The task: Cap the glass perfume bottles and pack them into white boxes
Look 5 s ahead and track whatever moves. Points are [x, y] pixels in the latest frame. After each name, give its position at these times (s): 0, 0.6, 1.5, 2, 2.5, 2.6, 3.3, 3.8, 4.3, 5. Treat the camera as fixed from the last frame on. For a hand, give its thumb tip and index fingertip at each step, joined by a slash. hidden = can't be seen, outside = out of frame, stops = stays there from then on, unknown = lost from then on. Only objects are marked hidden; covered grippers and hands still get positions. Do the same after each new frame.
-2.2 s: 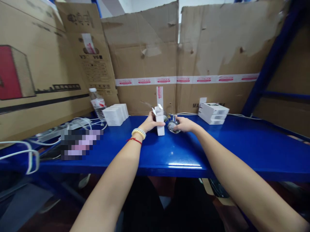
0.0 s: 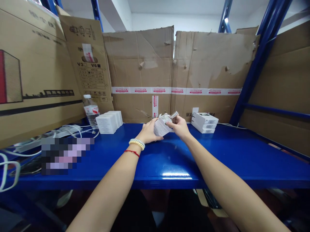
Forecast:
white perfume box with green flower picture: [162, 126] [166, 135] [166, 135] [166, 131] [164, 129] [162, 130] stops
round glass perfume bottle: [170, 120] [172, 126] hidden hidden hidden hidden hidden hidden hidden hidden
left hand: [163, 139]/[159, 119] [167, 141]/[165, 129] [167, 139]/[163, 129] [170, 138]/[164, 123] [169, 133]/[164, 122] [165, 126]/[163, 120] [154, 121]/[161, 118] [159, 122]/[160, 120] [158, 121]/[163, 120] [159, 125]/[159, 121]
right hand: [166, 122]/[168, 118] [170, 125]/[174, 120] [167, 128]/[168, 127] [168, 125]/[171, 121] [165, 123]/[171, 121] [164, 124]/[170, 119] [170, 119]/[168, 119] [169, 119]/[170, 122] [168, 124]/[166, 122] [167, 121]/[171, 121]

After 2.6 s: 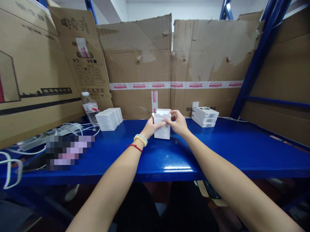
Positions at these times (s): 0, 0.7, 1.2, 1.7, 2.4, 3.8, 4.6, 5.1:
white perfume box with green flower picture: [162, 125] [162, 126] [163, 126] [163, 125] [162, 127] [162, 127] [158, 125] [125, 128]
left hand: [165, 121]/[163, 115] [154, 116]/[160, 113] [159, 118]/[160, 115] [158, 116]/[163, 115] [159, 120]/[159, 116] [161, 124]/[160, 118] [161, 130]/[154, 117] [132, 129]/[120, 117]
right hand: [164, 119]/[170, 114] [170, 114]/[168, 114] [168, 114]/[170, 117] [168, 119]/[166, 117] [166, 116]/[171, 116] [171, 121]/[170, 114] [157, 135]/[157, 125] [157, 139]/[156, 125]

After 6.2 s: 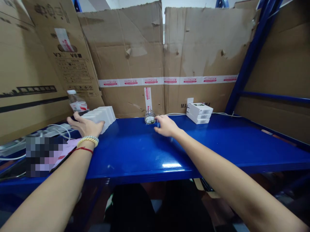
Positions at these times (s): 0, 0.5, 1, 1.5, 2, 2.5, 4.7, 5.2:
white perfume box with green flower picture: [200, 108] [199, 108] [187, 106] [178, 126] [180, 128] stops
left hand: [104, 122]/[79, 112] [135, 118]/[127, 106] [138, 125]/[137, 116] [145, 132]/[145, 127] [147, 133]/[146, 129] [86, 137]/[77, 135] unknown
right hand: [155, 128]/[154, 120] [193, 108]/[210, 105] [188, 104]/[199, 106] [170, 118]/[181, 114] [174, 124]/[175, 122] [174, 124]/[177, 119] unknown

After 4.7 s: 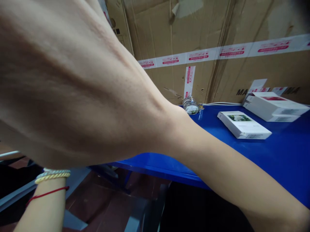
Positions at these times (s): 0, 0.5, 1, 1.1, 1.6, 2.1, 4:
white perfume box with green flower picture: [243, 124] [243, 124] [243, 124] [243, 124] [243, 124] [238, 121] hidden

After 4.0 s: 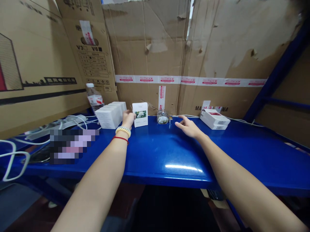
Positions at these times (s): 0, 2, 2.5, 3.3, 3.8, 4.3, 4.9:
small metallic spray cap: hidden hidden hidden [171, 122] [174, 129] stops
right hand: [175, 123]/[177, 117] [168, 127]/[169, 122] [170, 131]/[169, 119] [167, 133]/[167, 124] [182, 132]/[174, 121] [184, 133]/[180, 123] [174, 130]/[171, 129]

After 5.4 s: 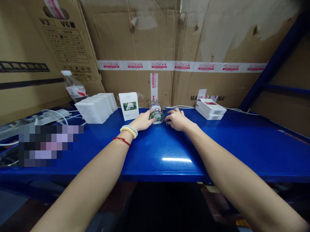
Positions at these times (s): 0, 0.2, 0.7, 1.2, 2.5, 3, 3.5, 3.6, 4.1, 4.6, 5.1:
round glass perfume bottle: [156, 116] [157, 116] [163, 119] stops
small metallic spray cap: [167, 122] [168, 119] [164, 108] [164, 111] stops
left hand: [155, 119]/[153, 113] [156, 120]/[154, 114] [157, 119]/[158, 119] [161, 121]/[162, 112] [161, 122]/[163, 113] [161, 123]/[163, 113] [162, 124]/[164, 113] [162, 124]/[164, 113] [167, 126]/[165, 115] [169, 126]/[166, 117] [169, 126]/[166, 118]
right hand: [168, 122]/[165, 122] [169, 119]/[166, 119] [167, 109]/[163, 107] [166, 110]/[161, 108] [166, 110]/[161, 108] [166, 110]/[161, 108] [166, 110]/[161, 109] [165, 111]/[161, 109] [165, 111]/[160, 110] stops

